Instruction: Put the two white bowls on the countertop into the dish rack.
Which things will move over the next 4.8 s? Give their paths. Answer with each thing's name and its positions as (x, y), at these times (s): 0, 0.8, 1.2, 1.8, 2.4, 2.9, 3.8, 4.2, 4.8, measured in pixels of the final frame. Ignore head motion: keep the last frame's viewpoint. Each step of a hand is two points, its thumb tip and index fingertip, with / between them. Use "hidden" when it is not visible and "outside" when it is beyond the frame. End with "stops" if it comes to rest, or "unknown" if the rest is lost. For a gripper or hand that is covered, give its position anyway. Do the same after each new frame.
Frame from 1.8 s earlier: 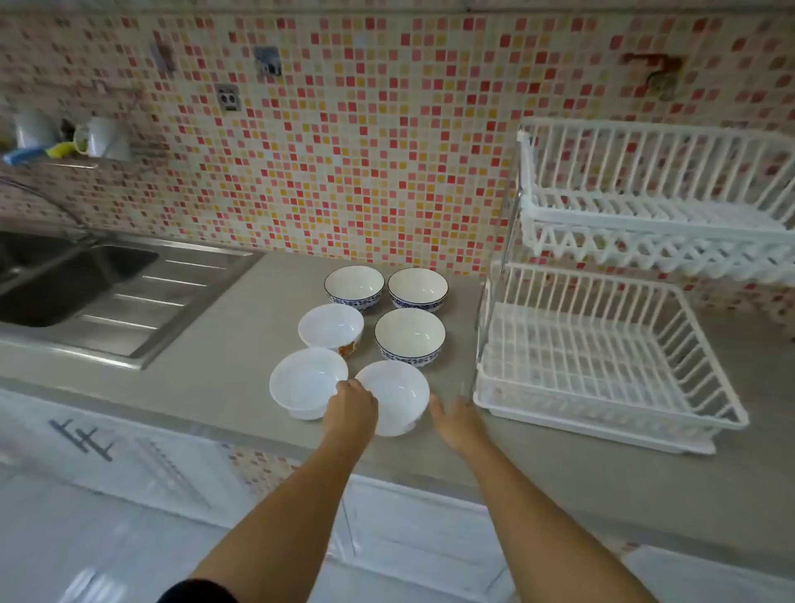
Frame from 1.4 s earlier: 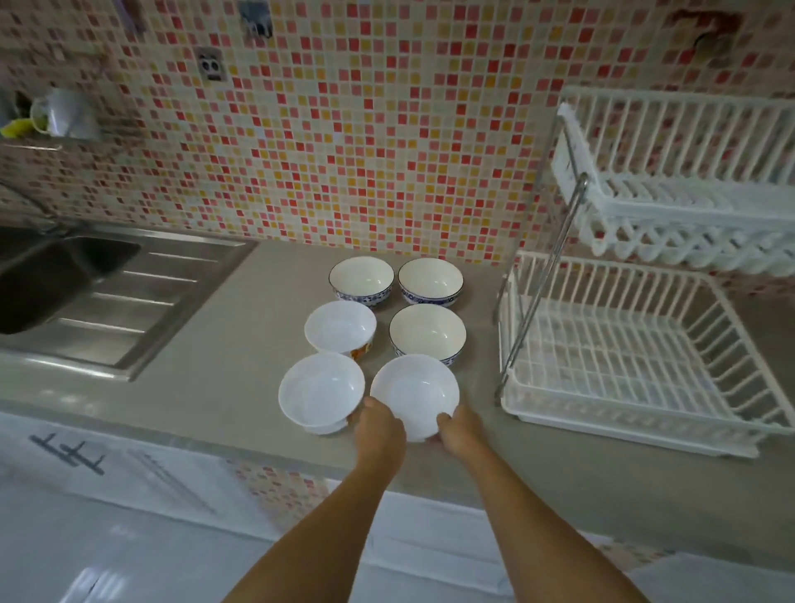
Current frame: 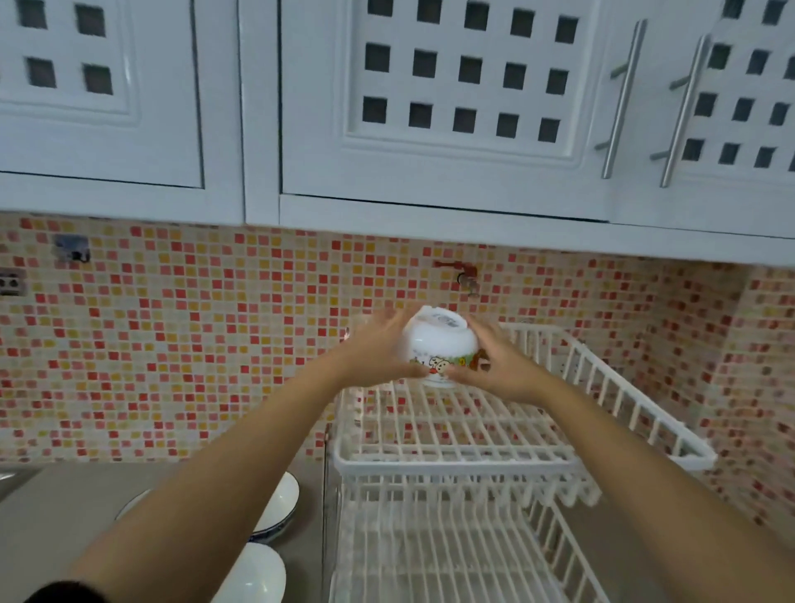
white bowl with green cartoon print: (440, 344) (429, 392) (418, 394) (418, 394) (418, 394) (418, 394) (418, 394) hidden hidden
white bowl with bear cartoons: hidden hidden outside outside outside (111, 415) (431, 362) (431, 389) (417, 393)
left hand: (431, 367)/(422, 300) (411, 411)/(416, 340) (243, 356)/(235, 324) outside outside (119, 375)/(131, 334) (418, 389)/(419, 334) (407, 425)/(414, 359) (232, 355)/(225, 328)
right hand: (439, 368)/(453, 313) (436, 409)/(444, 342) (268, 323)/(289, 288) outside (43, 593)/(91, 563) (189, 392)/(250, 334) (447, 405)/(435, 334) (453, 426)/(431, 359) (263, 348)/(279, 312)

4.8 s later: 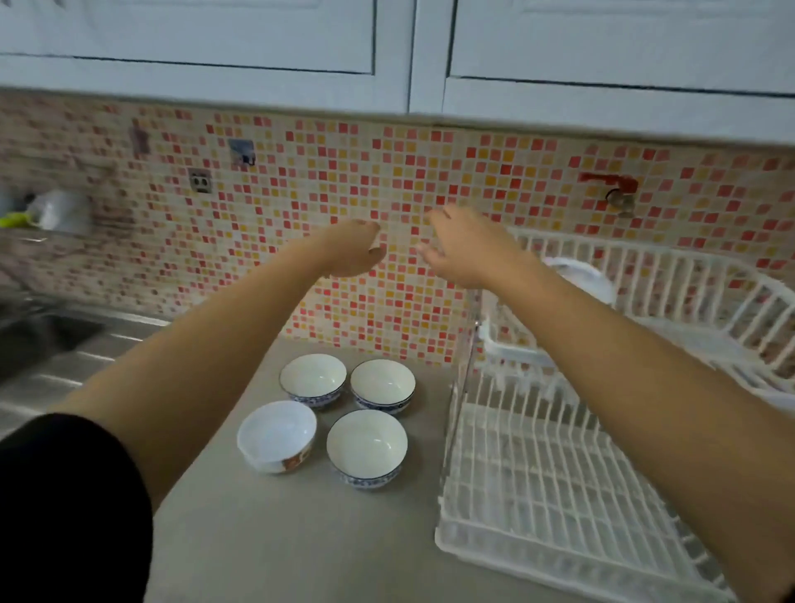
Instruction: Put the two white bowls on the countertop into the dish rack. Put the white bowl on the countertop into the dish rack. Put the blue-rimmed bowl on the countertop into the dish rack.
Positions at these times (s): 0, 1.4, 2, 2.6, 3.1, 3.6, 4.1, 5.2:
white bowl with bear cartoons: (277, 436) (268, 332) (519, 213) (592, 270) (583, 289) (575, 308) (566, 312) (566, 312)
left hand: (384, 246)/(375, 222) (221, 351)/(224, 346) (485, 218)/(518, 139) (561, 306)/(604, 218) (539, 325)/(568, 263) (541, 335)/(577, 276) (521, 284)/(546, 222) (336, 439)/(319, 443)
right hand: (416, 239)/(428, 209) (293, 324)/(310, 320) (568, 220)/(566, 143) (624, 331)/(620, 231) (610, 341)/(624, 229) (605, 370)/(618, 254) (603, 307)/(622, 206) (386, 441)/(414, 422)

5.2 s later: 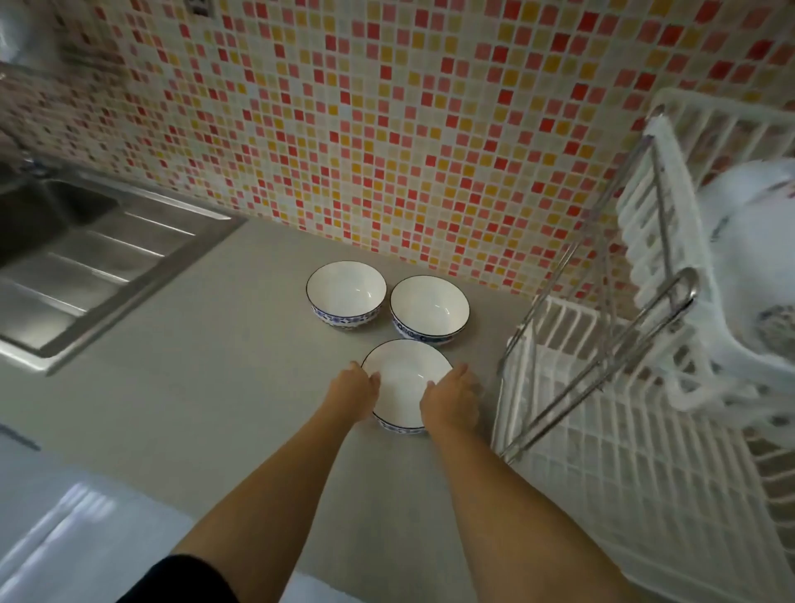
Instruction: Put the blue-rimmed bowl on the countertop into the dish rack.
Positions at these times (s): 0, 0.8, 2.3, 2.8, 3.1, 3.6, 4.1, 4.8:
blue-rimmed floral bowl: (405, 385) (367, 271) hidden outside outside outside stops
blue-rimmed floral bowl: (347, 293) (347, 293) (347, 293) (347, 293) (347, 293) (347, 293) (347, 293) (329, 282)
left hand: (375, 372)/(354, 371) (302, 265)/(302, 242) outside outside outside outside (590, 31)/(552, 32) (305, 264)/(289, 272)
right hand: (435, 382)/(470, 363) (450, 289)/(474, 244) unknown

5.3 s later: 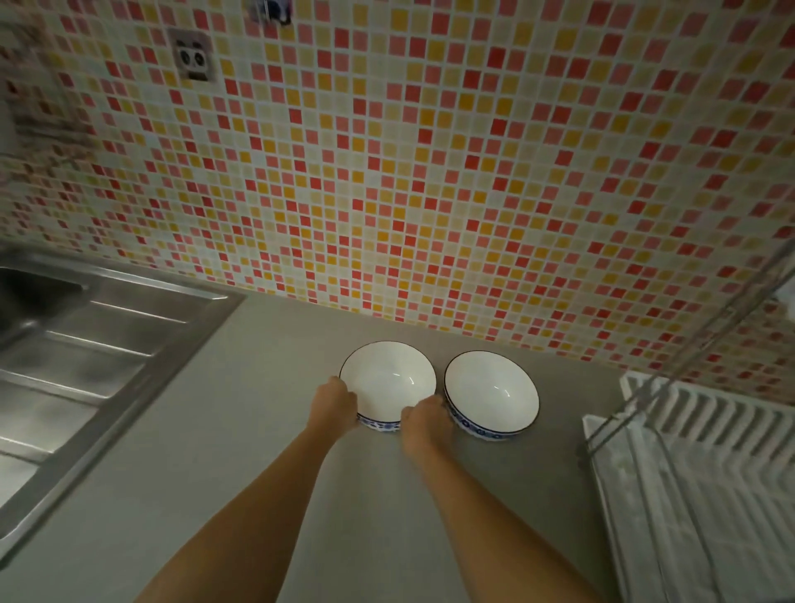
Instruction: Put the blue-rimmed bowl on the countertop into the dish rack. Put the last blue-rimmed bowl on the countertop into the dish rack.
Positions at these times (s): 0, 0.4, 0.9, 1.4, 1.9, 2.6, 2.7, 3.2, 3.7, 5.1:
blue-rimmed floral bowl: (388, 384) (397, 314) hidden hidden hidden outside outside outside stops
blue-rimmed bowl with dark patterned band: (491, 394) (491, 394) (491, 394) (491, 394) (491, 394) (491, 394) (491, 394) (491, 394) (491, 394) (481, 340)
left hand: (346, 402)/(340, 398) (333, 325)/(336, 301) unknown
right hand: (414, 410)/(433, 405) (458, 342)/(459, 321) unknown

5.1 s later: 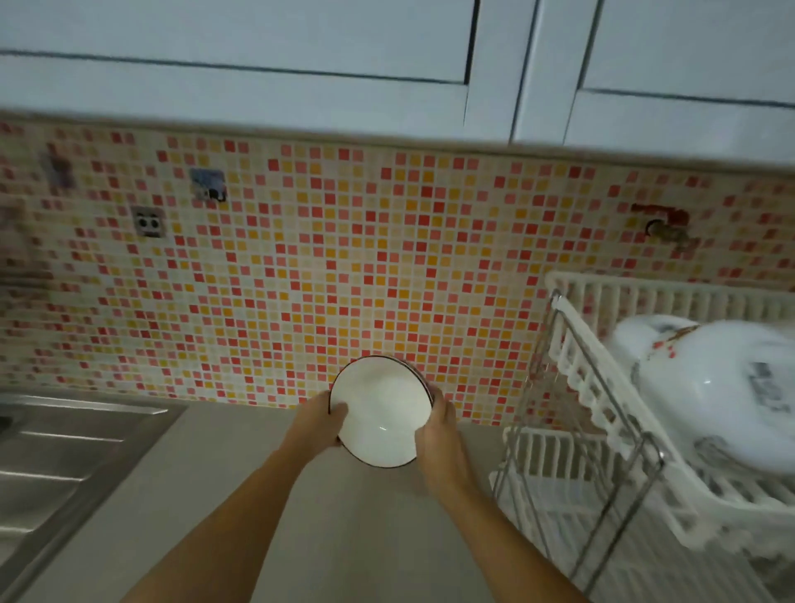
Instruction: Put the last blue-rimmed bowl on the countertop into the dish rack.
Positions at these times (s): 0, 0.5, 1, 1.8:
blue-rimmed bowl with dark patterned band: (381, 410) (430, 296) outside outside
left hand: (338, 404)/(340, 401) (382, 359)/(399, 301) outside outside
right hand: (431, 423)/(432, 382) (520, 324)/(520, 233) outside outside

